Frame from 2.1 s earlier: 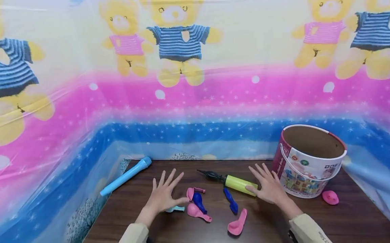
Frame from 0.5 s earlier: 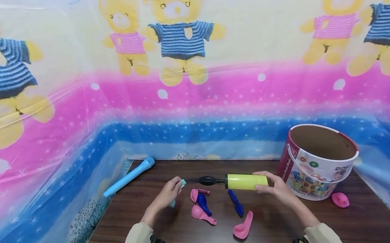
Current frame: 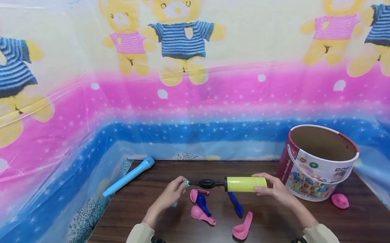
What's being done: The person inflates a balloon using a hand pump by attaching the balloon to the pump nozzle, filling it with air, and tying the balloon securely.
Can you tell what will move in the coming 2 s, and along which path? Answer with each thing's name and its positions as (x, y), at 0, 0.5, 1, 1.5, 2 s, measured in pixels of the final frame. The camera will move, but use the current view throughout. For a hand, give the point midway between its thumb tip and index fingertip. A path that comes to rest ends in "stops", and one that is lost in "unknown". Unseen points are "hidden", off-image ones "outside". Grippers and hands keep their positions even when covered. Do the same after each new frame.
yellow and black hand pump: (235, 184) (233, 189) (225, 180) (218, 179) (207, 183)
light blue balloon: (175, 202) (188, 186) (186, 162) (179, 156) (170, 157)
left hand: (185, 181) (192, 183) (190, 167) (183, 151) (176, 150)
right hand: (247, 178) (241, 183) (232, 179) (223, 177) (212, 182)

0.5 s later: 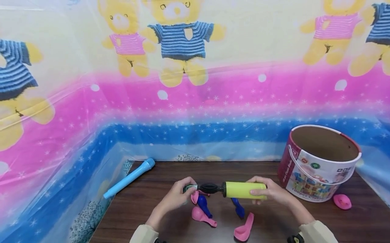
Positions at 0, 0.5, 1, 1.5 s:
yellow and black hand pump: (234, 190) (226, 181) (219, 180) (208, 184)
light blue balloon: (189, 188) (186, 163) (179, 157) (170, 159)
left hand: (193, 184) (190, 168) (183, 152) (176, 151)
right hand: (242, 184) (233, 180) (224, 178) (213, 183)

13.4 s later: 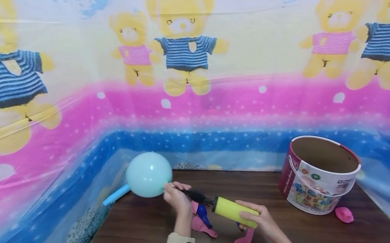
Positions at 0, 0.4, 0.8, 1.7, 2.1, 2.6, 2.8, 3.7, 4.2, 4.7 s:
yellow and black hand pump: (224, 207) (239, 191) (244, 197) (254, 206) stops
light blue balloon: (149, 175) (137, 167) (154, 160) (179, 149) (178, 145) (210, 160) (232, 163) (235, 189) (237, 198) (226, 211)
left hand: (166, 181) (160, 180) (172, 178) (201, 164) (187, 169) (203, 182) (212, 185) (204, 186) (206, 191) (207, 193)
right hand: (231, 202) (244, 189) (247, 192) (197, 171) (205, 197) (225, 175) (218, 173) (204, 183) (207, 187) (209, 189)

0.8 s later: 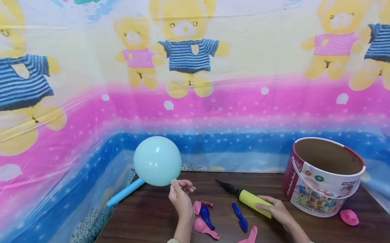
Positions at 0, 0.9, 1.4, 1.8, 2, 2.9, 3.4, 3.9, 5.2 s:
yellow and black hand pump: (247, 198) (257, 205) stops
light blue balloon: (157, 161) (181, 150) (181, 146) (212, 161) (234, 164) (238, 190) (240, 199) (228, 212) (243, 218)
left hand: (175, 179) (204, 166) (190, 170) (206, 183) (215, 186) (207, 188) (208, 192) (209, 194) (218, 188)
right hand: (250, 194) (199, 173) (208, 198) (228, 176) (220, 174) (207, 184) (210, 188) (212, 191) (223, 185)

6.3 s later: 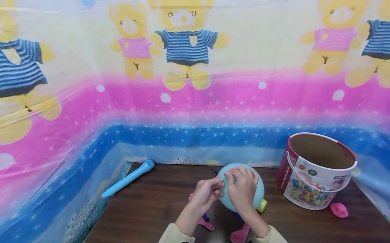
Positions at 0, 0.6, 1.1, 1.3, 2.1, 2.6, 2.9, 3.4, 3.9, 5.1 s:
yellow and black hand pump: (262, 205) (262, 205) (262, 205) (262, 205) (262, 205) (262, 205) (262, 205) (262, 205) (262, 205) (246, 192)
light blue balloon: (239, 188) (204, 162) (210, 163) (212, 164) (225, 212) (230, 211) (235, 207) (221, 203) (197, 191) (163, 184)
pink balloon: (191, 198) (191, 198) (191, 198) (191, 198) (191, 198) (191, 198) (191, 198) hidden hidden (201, 196)
left hand: (217, 176) (214, 177) (195, 176) (208, 166) (222, 175) (224, 175) (225, 171) (212, 170) (187, 161) (200, 191)

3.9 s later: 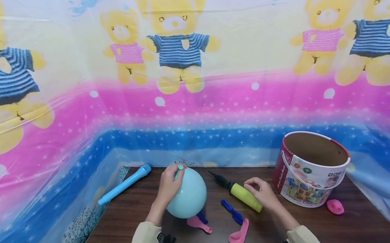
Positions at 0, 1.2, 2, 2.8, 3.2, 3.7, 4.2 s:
light blue balloon: (186, 193) (152, 188) stops
pink balloon: hidden (197, 199) (197, 196) (195, 196) (200, 195) (193, 171) (192, 167)
left hand: (183, 164) (197, 194) (198, 187) (198, 183) (204, 188) (197, 176) (198, 162)
right hand: (238, 181) (241, 193) (247, 188) (250, 189) (248, 188) (243, 184) (236, 186)

